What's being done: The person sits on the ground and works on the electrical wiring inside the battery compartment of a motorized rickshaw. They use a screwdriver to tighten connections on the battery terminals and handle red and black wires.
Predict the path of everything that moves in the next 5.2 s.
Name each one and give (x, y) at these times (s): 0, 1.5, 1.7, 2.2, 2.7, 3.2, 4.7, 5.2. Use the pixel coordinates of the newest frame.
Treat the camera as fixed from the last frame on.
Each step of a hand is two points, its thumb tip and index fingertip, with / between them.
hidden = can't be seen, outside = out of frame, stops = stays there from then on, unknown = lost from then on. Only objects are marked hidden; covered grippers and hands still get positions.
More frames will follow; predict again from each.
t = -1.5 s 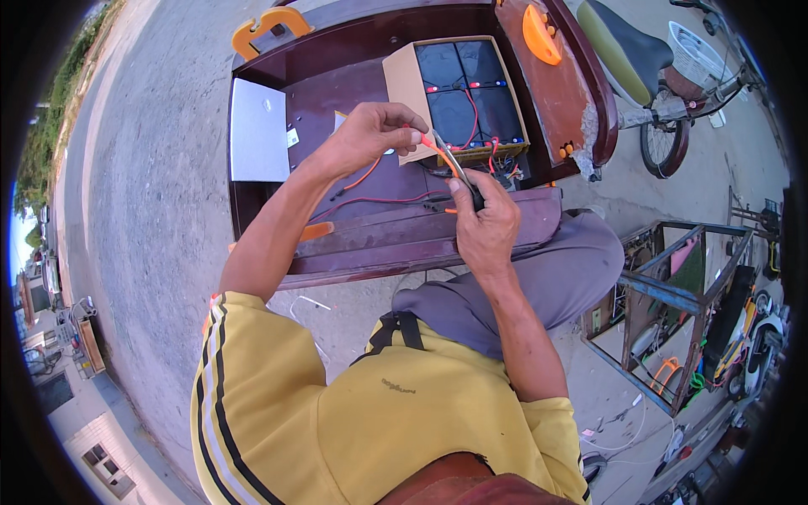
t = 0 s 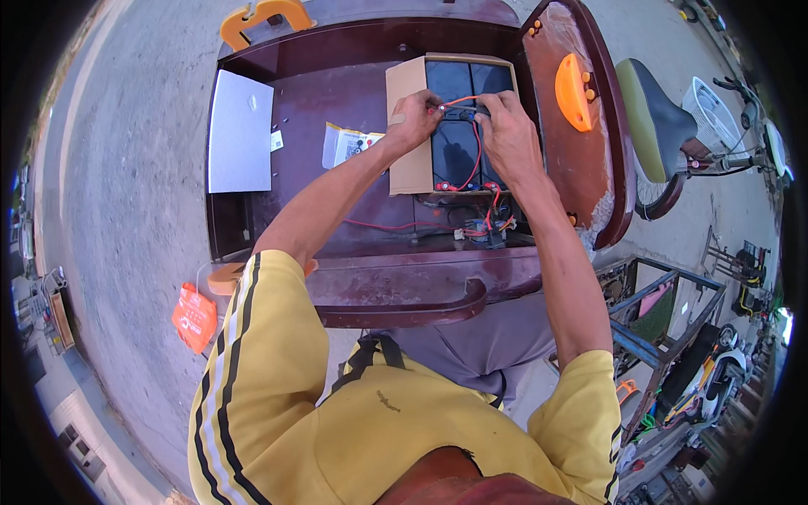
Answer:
black-handled screwdriver: (480, 110) hidden hidden (442, 109) (443, 109) stops
orange battery jumper cable: (462, 98) (447, 112) (447, 113) (446, 113) (451, 110) stops
right hand: (481, 114)/(482, 101) (460, 106)/(450, 90) (461, 104)/(450, 88) (454, 97)/(455, 81) (445, 97)/(451, 80) (447, 96)/(452, 78) stops

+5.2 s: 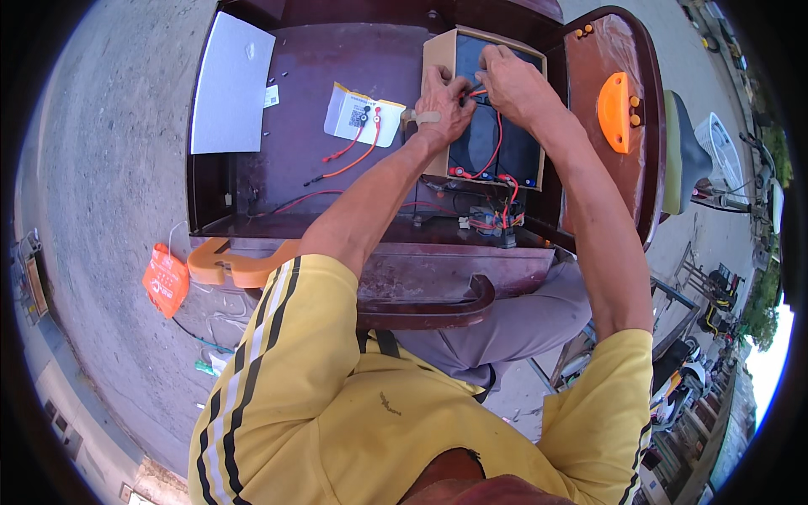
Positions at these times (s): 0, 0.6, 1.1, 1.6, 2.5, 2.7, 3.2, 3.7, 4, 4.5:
right hand: (486, 76)/(491, 64) (493, 80)/(489, 65) (490, 86)/(488, 66) (494, 81)/(489, 67) (497, 93)/(495, 71) (497, 92)/(486, 72) (492, 87)/(484, 73) (493, 87)/(487, 70) (489, 85)/(496, 72) (480, 81)/(481, 70)

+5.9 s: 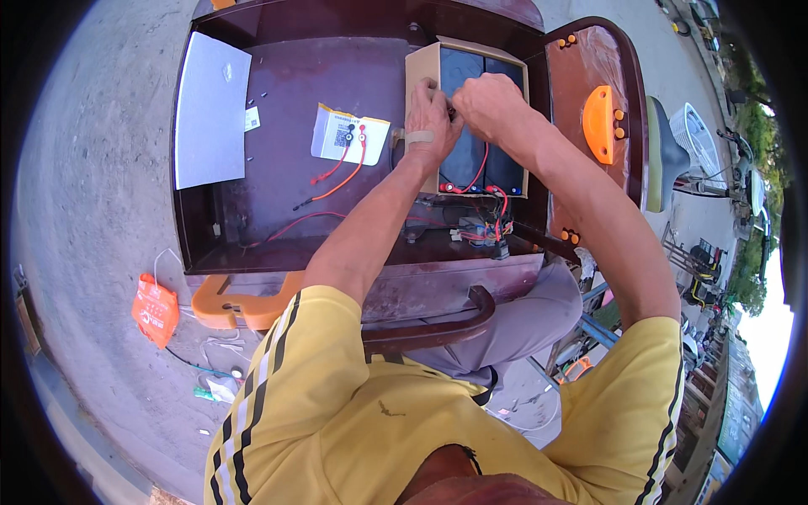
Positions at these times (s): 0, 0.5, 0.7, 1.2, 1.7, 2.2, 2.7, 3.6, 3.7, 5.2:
black-handled screwdriver: hidden hidden hidden (501, 93) (514, 234) (518, 221) (520, 219) (512, 266) (513, 265) (523, 267)
orange battery jumper cable: hidden hidden hidden (477, 109) (504, 94) (509, 96) (507, 94) (492, 82) (492, 83) (498, 94)
left hand: (460, 115)/(447, 93) (455, 115)/(446, 106) (456, 116)/(446, 107) (441, 118)/(439, 99) (429, 105)/(426, 94) (432, 95)/(433, 92) (436, 98)/(432, 92) (426, 91)/(418, 74) (427, 91)/(418, 74) (430, 79)/(419, 59)
right hand: (476, 113)/(474, 107) (474, 110)/(474, 105) (470, 109)/(472, 103) (502, 111)/(511, 108) (514, 249)/(523, 236) (517, 234)/(519, 224) (519, 231)/(519, 222) (508, 284)/(518, 270) stops

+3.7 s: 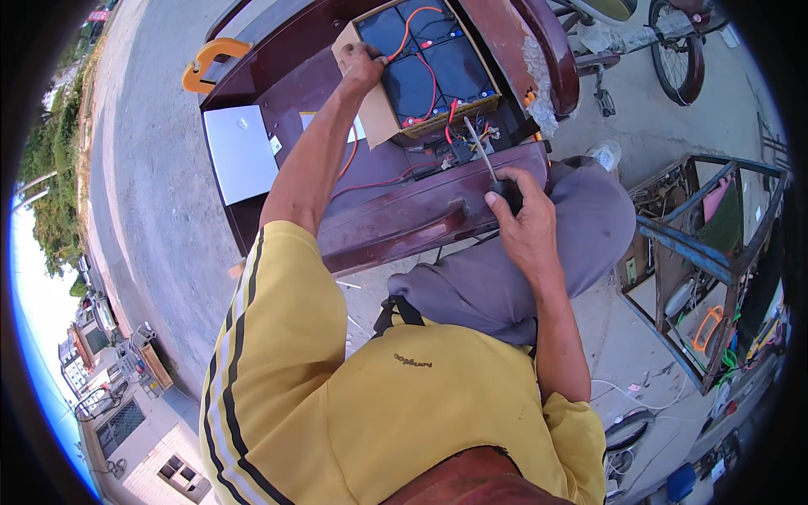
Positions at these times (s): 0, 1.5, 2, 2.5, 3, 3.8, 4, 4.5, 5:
black-handled screwdriver: (491, 169) (510, 168) (518, 162) (506, 161) (487, 152) (455, 57) (462, 61) (476, 64) (474, 67)
orange battery jumper cable: (409, 20) (402, 25) (402, 25) (402, 25) (402, 25) (424, 43) (429, 48) (440, 44) (425, 37)
left hand: (386, 60)/(374, 52) (368, 51)/(355, 43) (286, 130)/(283, 132) (286, 170)/(288, 166) (367, 45)/(365, 43) (413, 49)/(410, 45) (418, 51)/(416, 47) (432, 53)/(434, 47) (428, 55)/(437, 49)
right hand: (496, 194)/(504, 174) (505, 197)/(508, 180) (498, 178)/(498, 179) (487, 174)/(488, 176) (468, 155)/(470, 151) (441, 67)/(455, 47) (442, 68)/(451, 58) (450, 68)/(448, 64) (448, 70)/(445, 66)

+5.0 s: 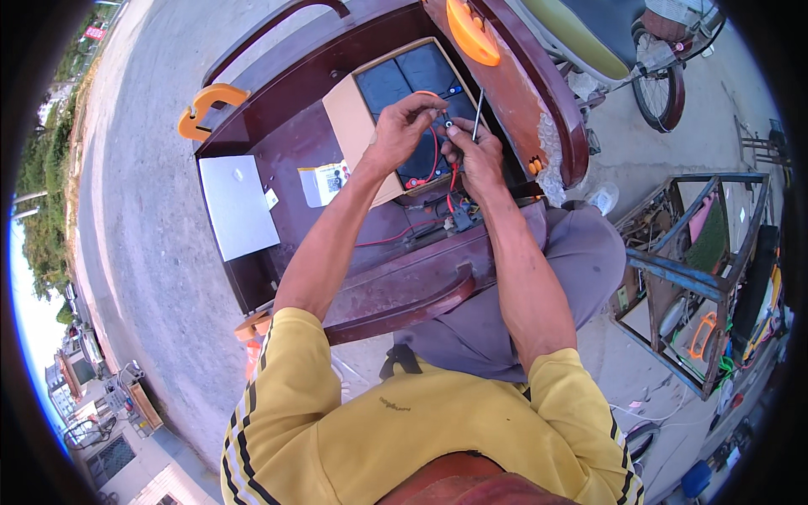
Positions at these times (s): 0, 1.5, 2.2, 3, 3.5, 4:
black-handled screwdriver: (476, 124) (470, 126) (472, 115) (463, 88) stops
orange battery jumper cable: (429, 93) (429, 112) (452, 83) (461, 89) (460, 86) (404, 119)
left hand: (433, 112)/(441, 106) (434, 125)/(441, 111) (451, 86)/(456, 82) (462, 85)/(464, 82) stops
right hand: (452, 128)/(448, 123) (445, 133)/(442, 127) (482, 128)/(483, 107) (475, 88)/(470, 81) (472, 80)/(462, 75) (474, 76)/(461, 71)

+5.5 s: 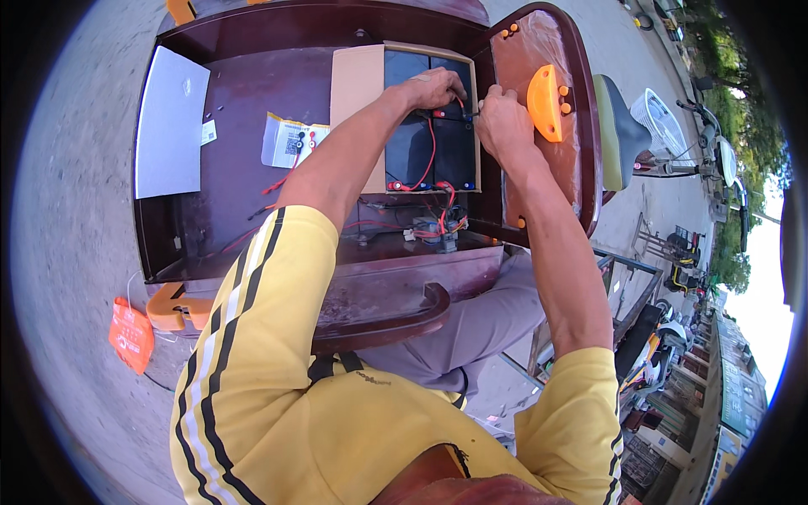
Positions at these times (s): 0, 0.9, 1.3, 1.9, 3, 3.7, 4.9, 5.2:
orange battery jumper cable: (460, 102) (394, 111) (393, 109) (394, 109) stops
left hand: (452, 99)/(463, 102) (461, 101)/(463, 94) (460, 100)/(459, 94) (459, 100)/(466, 99) (461, 104)/(466, 100) (459, 115)/(467, 108) (465, 103)/(464, 94) (465, 101)/(466, 93)
right hand: (488, 116)/(495, 101) (484, 107)/(493, 94) (483, 101)/(491, 89) (490, 99)/(496, 92) (497, 112)/(500, 98) (490, 110)/(496, 99) (486, 107)/(489, 107) (493, 112)/(492, 112)

